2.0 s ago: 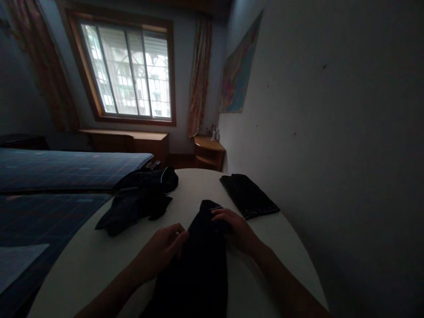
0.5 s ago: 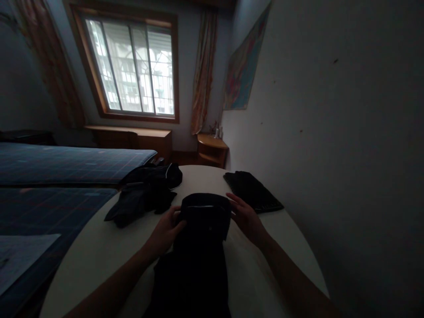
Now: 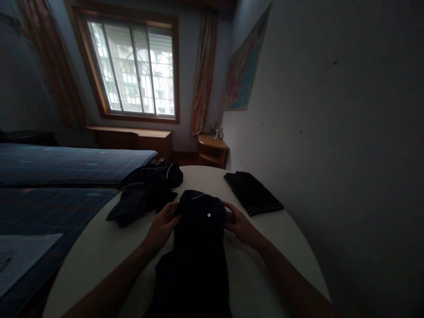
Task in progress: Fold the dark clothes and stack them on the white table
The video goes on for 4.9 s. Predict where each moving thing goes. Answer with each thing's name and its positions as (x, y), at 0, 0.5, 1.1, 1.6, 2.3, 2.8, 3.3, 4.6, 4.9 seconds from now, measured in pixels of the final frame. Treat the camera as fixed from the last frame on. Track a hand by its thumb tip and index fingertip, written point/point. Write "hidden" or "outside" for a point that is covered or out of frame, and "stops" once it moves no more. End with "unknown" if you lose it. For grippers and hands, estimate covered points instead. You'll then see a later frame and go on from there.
dark navy polo shirt: (197, 256) (202, 253) (202, 253) (198, 247) (198, 241) (200, 244) (186, 242) (179, 244) (182, 245)
left hand: (185, 215)/(183, 205) (175, 205)/(173, 201) (176, 214)/(178, 196) (181, 224)/(185, 207) (144, 199)/(150, 190) (180, 252)/(184, 252) (156, 200)/(159, 199) (158, 202)/(159, 199) (176, 223)/(174, 215)
right hand: (220, 223)/(217, 202) (238, 198)/(238, 197) (229, 228)/(224, 203) (231, 235)/(229, 198) (241, 207)/(238, 191) (231, 242)/(226, 230) (243, 203)/(242, 200) (250, 200)/(248, 194) (246, 219)/(235, 205)

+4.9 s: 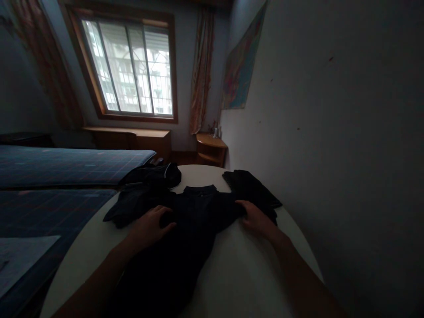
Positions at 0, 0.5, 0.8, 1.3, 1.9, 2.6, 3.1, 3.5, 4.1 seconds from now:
dark navy polo shirt: (180, 244) (179, 244) (178, 242) (180, 241) (182, 233) (188, 224) (188, 216) (190, 218) (187, 214)
left hand: (174, 222)/(173, 213) (167, 217)/(168, 213) (157, 210)/(154, 202) (151, 202)/(149, 202) (147, 195)/(145, 195) (156, 206)/(150, 182) (140, 196)/(141, 197) (149, 211)/(149, 185) (143, 199)/(145, 191)
right hand: (244, 217)/(234, 203) (242, 207)/(240, 206) (251, 193)/(249, 191) (240, 199)/(241, 186) (240, 207)/(253, 179) (245, 207)/(252, 181) (255, 192)/(258, 183) (248, 218)/(241, 192) (248, 205)/(245, 189)

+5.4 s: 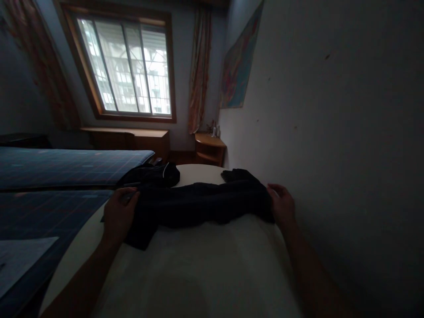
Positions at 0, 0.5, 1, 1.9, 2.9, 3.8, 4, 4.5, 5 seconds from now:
left hand: (140, 192)/(137, 191) (153, 212)/(150, 197) (146, 198)/(145, 189) (155, 203)/(159, 199) (145, 194)/(146, 193) (154, 206)/(161, 201) (149, 200)/(155, 197) (155, 225)/(176, 210) (158, 216)/(165, 203)
right hand: (267, 188)/(268, 185) (254, 197)/(259, 188) (268, 186)/(272, 184) (265, 189)/(264, 184) (276, 185)/(274, 178) (252, 202)/(244, 194) (254, 195)/(253, 189) (242, 208)/(235, 205) (246, 200)/(242, 201)

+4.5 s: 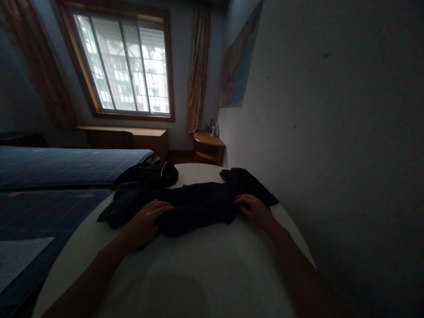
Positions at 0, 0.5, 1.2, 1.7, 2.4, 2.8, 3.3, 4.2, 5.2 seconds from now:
dark navy polo shirt: (197, 208) (195, 209) (191, 213) (191, 215) (192, 217) (193, 213) (196, 215) (207, 255) (201, 247)
left hand: (153, 224)/(174, 209) (156, 215)/(163, 202) (162, 207)/(167, 204) (177, 224)/(186, 218) (166, 221)/(177, 212) (176, 248)/(197, 221) (176, 232)/(181, 233) (179, 261)/(191, 244) (166, 206)/(165, 197)
right hand: (241, 207)/(234, 204) (244, 199)/(240, 200) (240, 197)/(236, 196) (246, 195)/(240, 194) (230, 209)/(226, 206) (227, 214)/(224, 206) (221, 218)/(219, 212) outside (236, 220)/(232, 219)

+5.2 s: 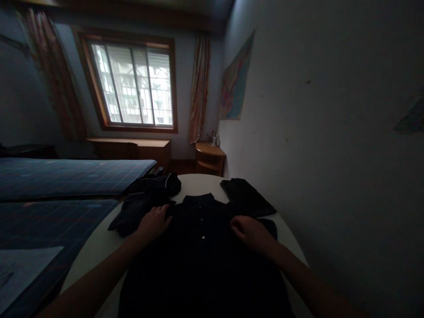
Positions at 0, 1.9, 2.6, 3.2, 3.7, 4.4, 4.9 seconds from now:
dark navy polo shirt: (202, 256) (196, 237) (196, 240) (199, 242) (195, 239) (194, 233) (193, 234)
left hand: (170, 216)/(169, 207) (147, 189)/(147, 185) (212, 276)/(220, 245) (212, 244)/(215, 235) (215, 221)/(212, 207) (235, 262)/(250, 245) (242, 258)/(251, 241)
right hand: (235, 229)/(232, 228) (247, 195)/(245, 186) (229, 205)/(227, 199) (225, 231)/(224, 220) (252, 201)/(253, 194) (259, 195)/(260, 193) (262, 199)/(265, 194)

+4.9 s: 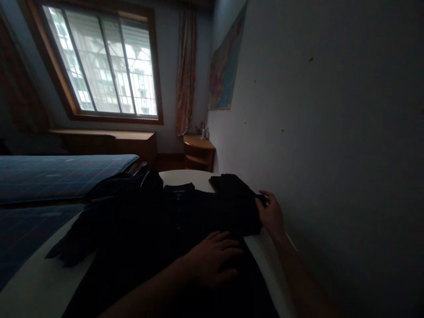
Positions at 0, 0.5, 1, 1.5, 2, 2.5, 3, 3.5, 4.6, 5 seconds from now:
dark navy polo shirt: (175, 247) (171, 248) (169, 249) (169, 250) (169, 250) (169, 251) (170, 256) (171, 255) (165, 255) (162, 256)
left hand: (235, 276)/(244, 251) (214, 222)/(216, 213) (204, 223)/(205, 212) (205, 223)/(206, 217) (212, 234)/(216, 220) (205, 228)/(205, 214) (203, 224)/(204, 209) (206, 230)/(213, 216) (203, 215)/(204, 209) (195, 213)/(195, 206)
right hand: (256, 198)/(258, 192) (234, 204)/(235, 191) (223, 239)/(226, 230) (236, 234)/(238, 230) (234, 229)/(238, 231) (210, 234)/(211, 216) (218, 225)/(218, 213) (231, 224)/(235, 226) (217, 256)/(213, 242) (207, 272)/(200, 248)

